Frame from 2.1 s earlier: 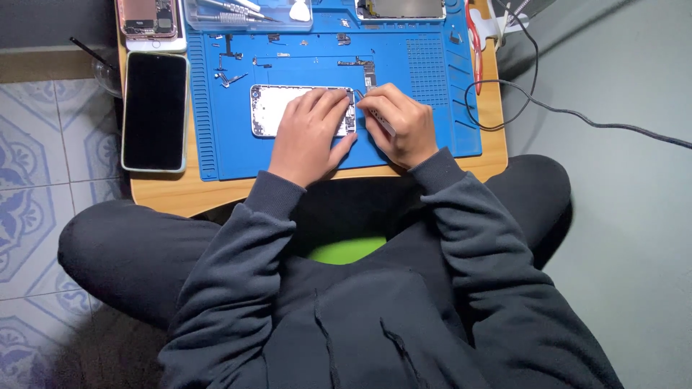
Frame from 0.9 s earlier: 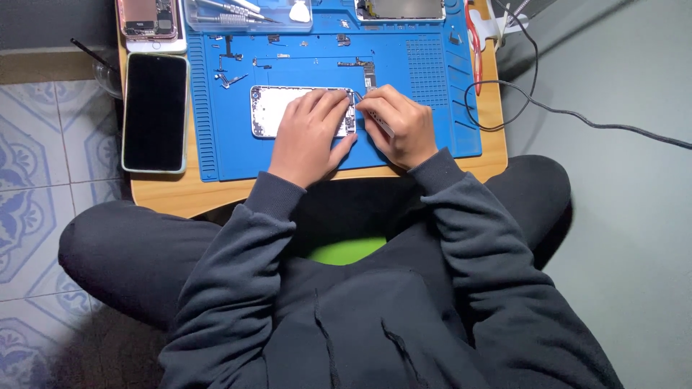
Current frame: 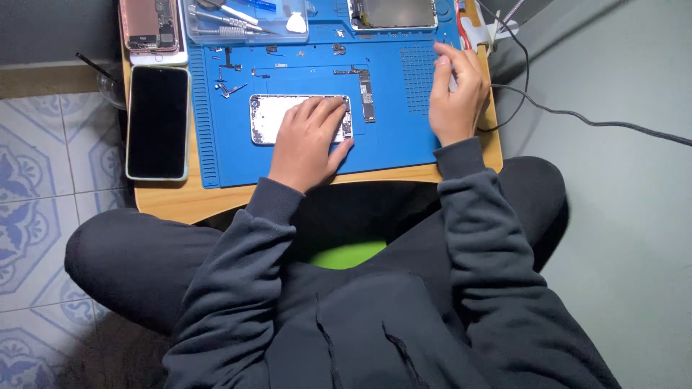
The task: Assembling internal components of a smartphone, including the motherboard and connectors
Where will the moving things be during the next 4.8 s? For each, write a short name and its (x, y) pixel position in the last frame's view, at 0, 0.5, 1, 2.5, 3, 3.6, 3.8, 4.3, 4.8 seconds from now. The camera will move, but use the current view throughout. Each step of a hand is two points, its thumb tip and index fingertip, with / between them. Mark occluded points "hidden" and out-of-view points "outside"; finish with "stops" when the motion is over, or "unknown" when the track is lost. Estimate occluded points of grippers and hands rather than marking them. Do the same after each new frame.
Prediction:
metal tweezers: (453, 80) hidden hidden (427, 68) stops
blue-handled screwdriver: (252, 3) (252, 3) (252, 3) outside (360, 50) (348, 70) (353, 72) stops
left hand: (350, 138)/(343, 102) (349, 138)/(343, 103) (347, 135)/(341, 100) (347, 139)/(336, 114) (347, 135)/(338, 99) stops
right hand: (444, 59)/(434, 49) (434, 59)/(435, 48) (432, 65)/(432, 47) outside (353, 58)/(354, 33) (346, 79)/(351, 50) (349, 80)/(363, 53) (348, 88)/(362, 60) (347, 87)/(363, 60)

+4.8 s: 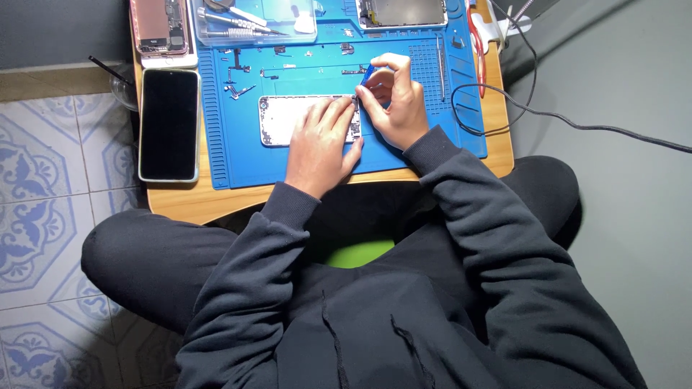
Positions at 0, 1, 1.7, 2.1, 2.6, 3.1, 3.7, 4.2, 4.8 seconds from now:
right hand: (359, 89)/(375, 62) (354, 91)/(363, 73) (349, 90)/(350, 72) (352, 84)/(354, 75) (357, 86)/(351, 65) (362, 84)/(353, 66) (360, 87)/(349, 67) (356, 79)/(351, 66) (352, 84)/(358, 82)

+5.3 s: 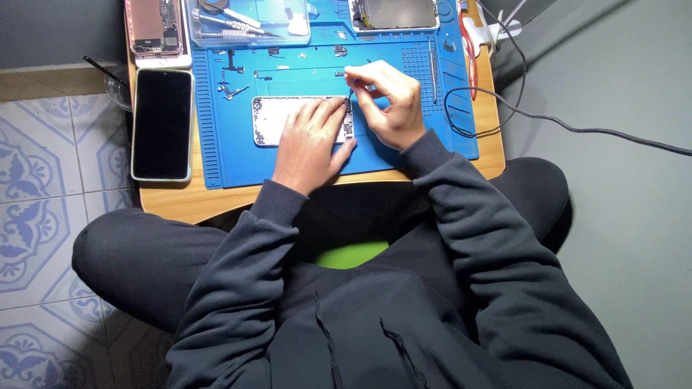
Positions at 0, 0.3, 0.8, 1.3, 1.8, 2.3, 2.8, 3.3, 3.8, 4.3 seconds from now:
blue-handled screwdriver: (353, 88) (353, 87) (354, 85) (352, 87) (352, 84) (353, 85) (348, 86) (346, 85) (365, 79) (359, 82)
left hand: (353, 138)/(343, 102) (353, 138)/(342, 101) (353, 138)/(342, 101) (353, 138)/(343, 102) (352, 138)/(343, 101) (352, 138)/(341, 102) (333, 112)/(330, 86) (333, 103)/(327, 93) (329, 109)/(325, 97) (333, 110)/(331, 103)
right hand: (354, 87)/(345, 70) (350, 84)/(347, 71) (352, 84)/(346, 64) (351, 87)/(341, 70) (346, 75)/(348, 70) (350, 82)/(349, 73) (346, 87)/(343, 71) (344, 87)/(342, 72) (362, 78)/(368, 57) (354, 85)/(356, 62)

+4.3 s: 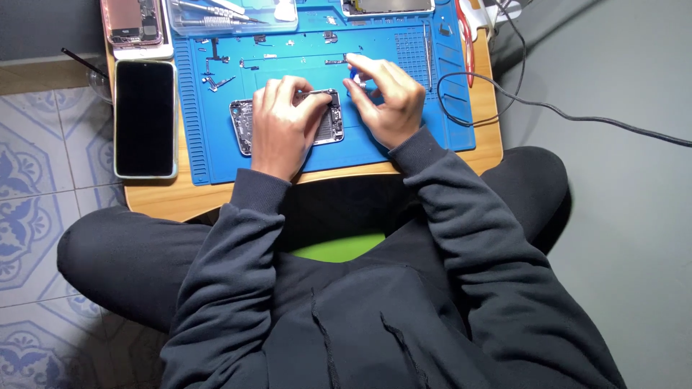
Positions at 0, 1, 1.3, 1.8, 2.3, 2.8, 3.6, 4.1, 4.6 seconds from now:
blue-handled screwdriver: (353, 77) (349, 81) (349, 80) (351, 84) (352, 91) (343, 104) stops
open silver phone housing: (287, 122) (294, 126) (298, 130) stops
left hand: (327, 106)/(324, 99) (349, 137)/(331, 99) (349, 136)/(332, 102) (352, 139)/(337, 108) (351, 140)/(337, 106) (351, 147)/(339, 114) stops
right hand: (348, 79)/(348, 56) (344, 91)/(351, 61) (345, 91)/(352, 61) (345, 91)/(349, 69) (348, 94)/(354, 73) (339, 101)/(332, 97) (345, 102)/(338, 92) (351, 102)/(335, 88) (346, 99)/(334, 91)

